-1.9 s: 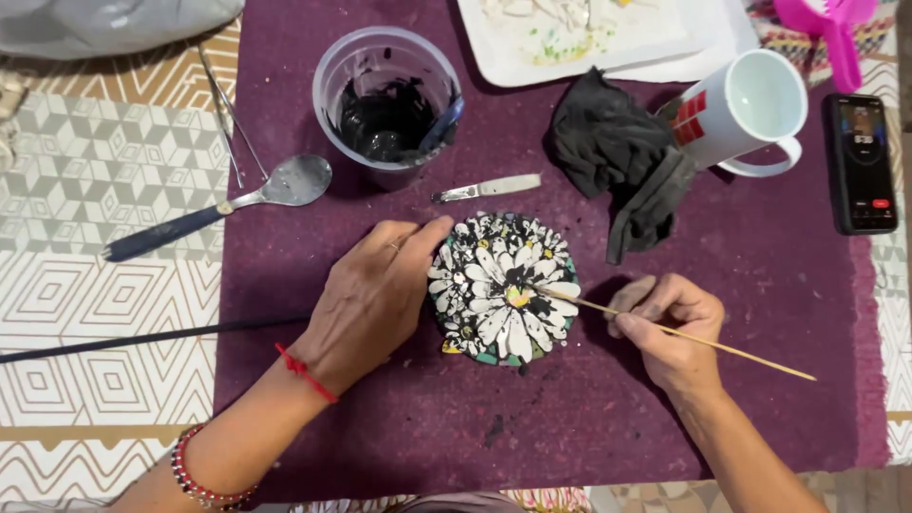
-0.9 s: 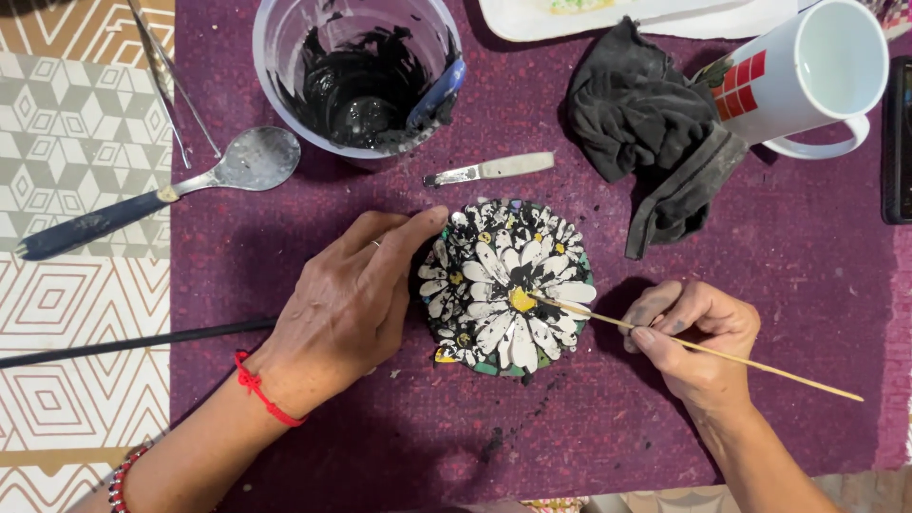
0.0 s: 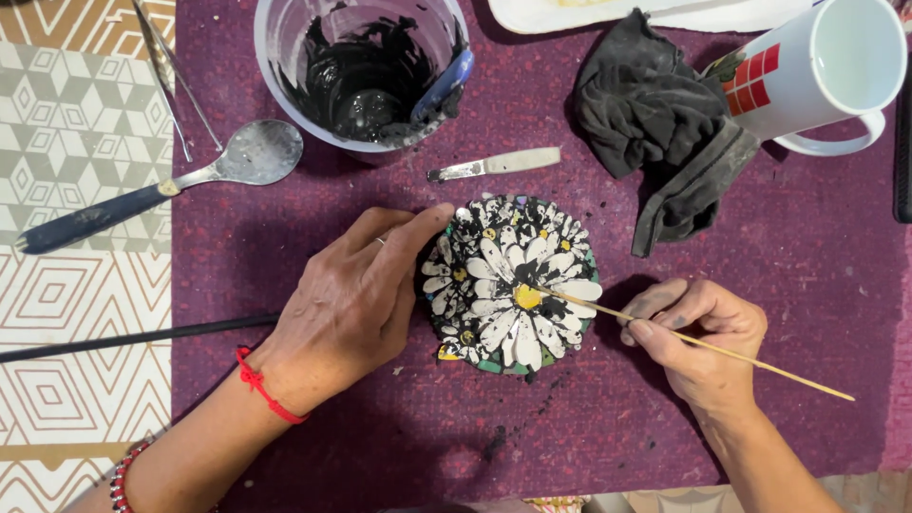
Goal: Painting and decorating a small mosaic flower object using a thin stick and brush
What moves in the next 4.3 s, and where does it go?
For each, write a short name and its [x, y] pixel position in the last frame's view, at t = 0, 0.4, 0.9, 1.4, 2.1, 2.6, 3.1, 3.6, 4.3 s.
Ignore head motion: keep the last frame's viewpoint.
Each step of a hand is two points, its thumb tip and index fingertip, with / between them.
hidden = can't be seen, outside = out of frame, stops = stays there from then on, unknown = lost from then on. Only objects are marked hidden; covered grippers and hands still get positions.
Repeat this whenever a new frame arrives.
thin wooden skewer stick: [694, 342] [697, 345] [700, 343] [708, 345] [726, 337] [726, 295] [724, 306] [731, 294] [736, 297]
right hand: [631, 325]/[669, 336] [636, 332]/[674, 338] [637, 326]/[676, 335] [641, 328]/[679, 337] [678, 304]/[695, 271] [619, 277]/[656, 279] [617, 288]/[658, 294] [632, 288]/[666, 287] [623, 292]/[665, 293]

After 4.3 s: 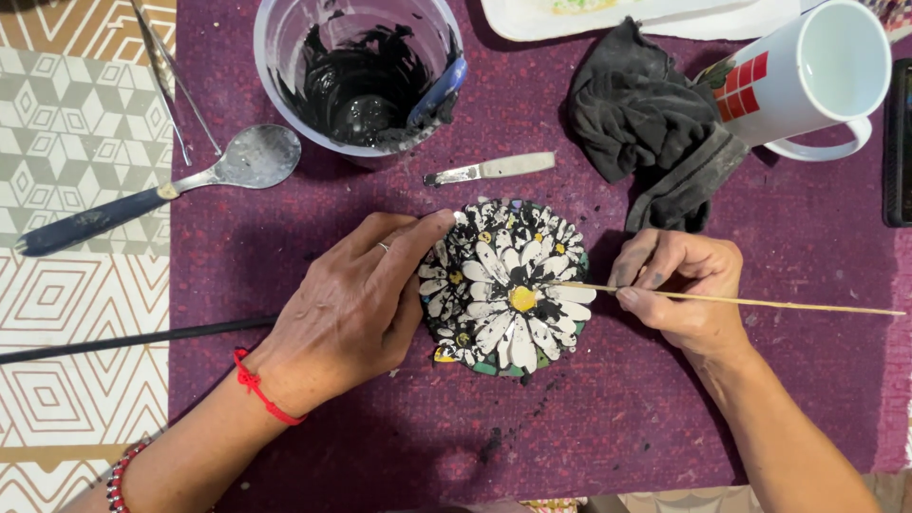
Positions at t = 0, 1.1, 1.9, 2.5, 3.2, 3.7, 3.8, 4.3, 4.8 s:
right hand: [617, 294]/[658, 295] [620, 287]/[656, 290] [625, 279]/[663, 285] [624, 281]/[663, 288] [622, 291]/[665, 296] [624, 289]/[667, 293] [629, 281]/[668, 289] stops

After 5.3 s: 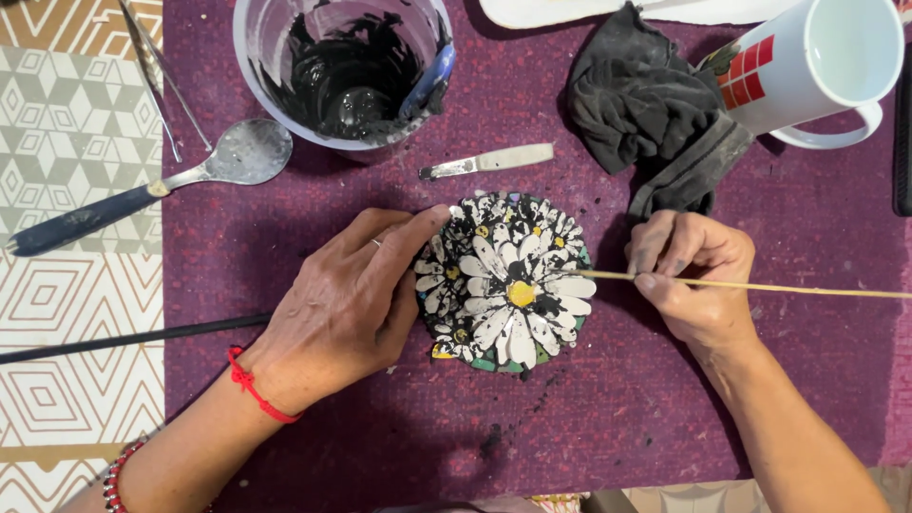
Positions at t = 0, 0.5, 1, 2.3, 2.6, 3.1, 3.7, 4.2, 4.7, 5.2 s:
thin wooden skewer stick: [744, 285] [733, 288] [726, 289] [716, 287] stops
right hand: [636, 276]/[674, 281] [620, 280]/[664, 285] [621, 282]/[659, 285] [610, 284]/[644, 287] [616, 284]/[655, 287] [608, 280]/[644, 284] [618, 286]/[658, 289] stops

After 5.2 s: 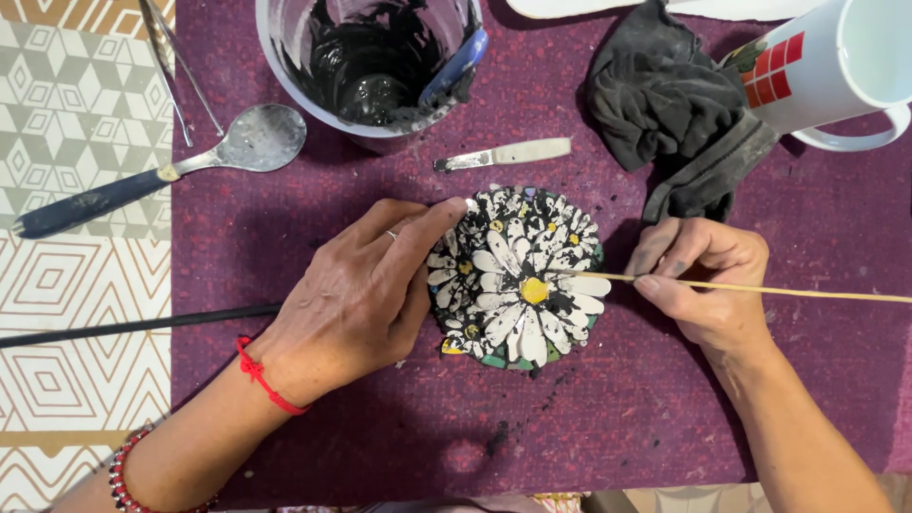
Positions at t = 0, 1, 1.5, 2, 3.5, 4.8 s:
thin wooden skewer stick: [734, 286] [730, 286] [746, 251] [726, 149] [730, 141] [621, 112]
right hand: [638, 283]/[672, 285] [621, 280]/[656, 284] [633, 251]/[676, 218] [598, 224]/[626, 207] [602, 214]/[637, 203] [565, 197]/[558, 164]

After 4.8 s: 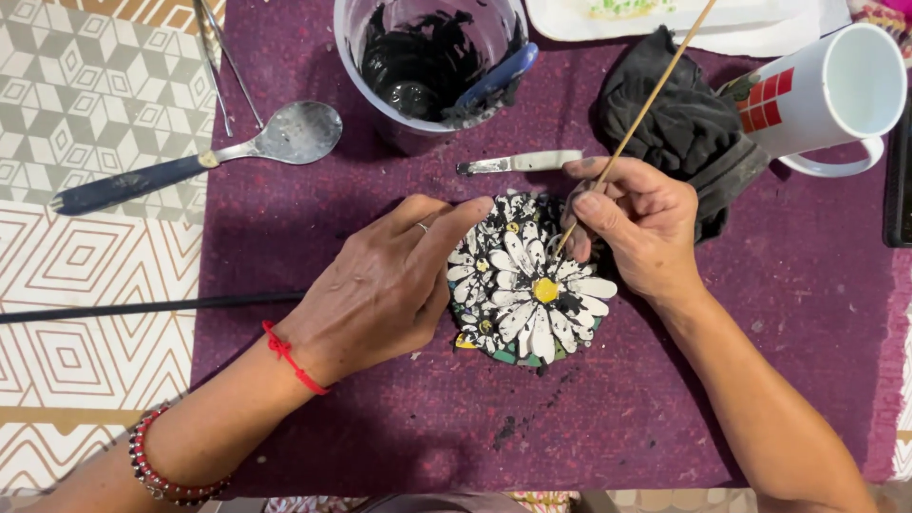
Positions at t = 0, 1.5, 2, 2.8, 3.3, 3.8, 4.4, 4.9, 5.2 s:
thin wooden skewer stick: [634, 125] [681, 127] [697, 126] [654, 148] [658, 148] [741, 226] [575, 283] [667, 318] [741, 213]
left hand: [429, 269]/[482, 201] [433, 267]/[482, 200] [435, 268]/[481, 200] [437, 263]/[482, 200] [437, 265]/[480, 198] [426, 263]/[475, 189] [484, 130]/outside [489, 131]/outside [484, 127]/outside
right hand: [579, 201]/[573, 171] [596, 184]/[605, 186] [593, 188]/[612, 181] [592, 209]/[603, 202] [601, 202]/[609, 193] [652, 201]/[624, 189] [528, 190]/[487, 171] [579, 213]/[567, 198] [633, 144]/[625, 134]

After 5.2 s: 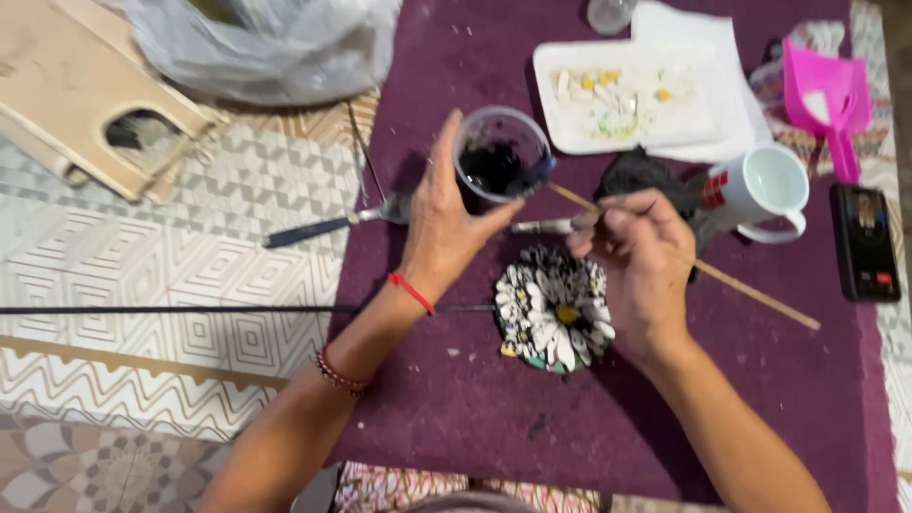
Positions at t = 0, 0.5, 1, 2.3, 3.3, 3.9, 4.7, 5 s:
thin wooden skewer stick: [681, 255] [706, 372] [660, 452] [646, 446] [652, 443] [656, 439] [661, 445] [650, 445]
left hand: [519, 206]/[456, 110] [480, 232]/[426, 189] [496, 281]/[529, 268] [511, 294]/[526, 269] stops
right hand: [612, 215]/[607, 209] [631, 324]/[627, 319] [621, 400]/[639, 420] [613, 398]/[633, 422] [610, 388]/[627, 412] [611, 387]/[624, 405] [618, 392]/[634, 417] [612, 393]/[632, 420]

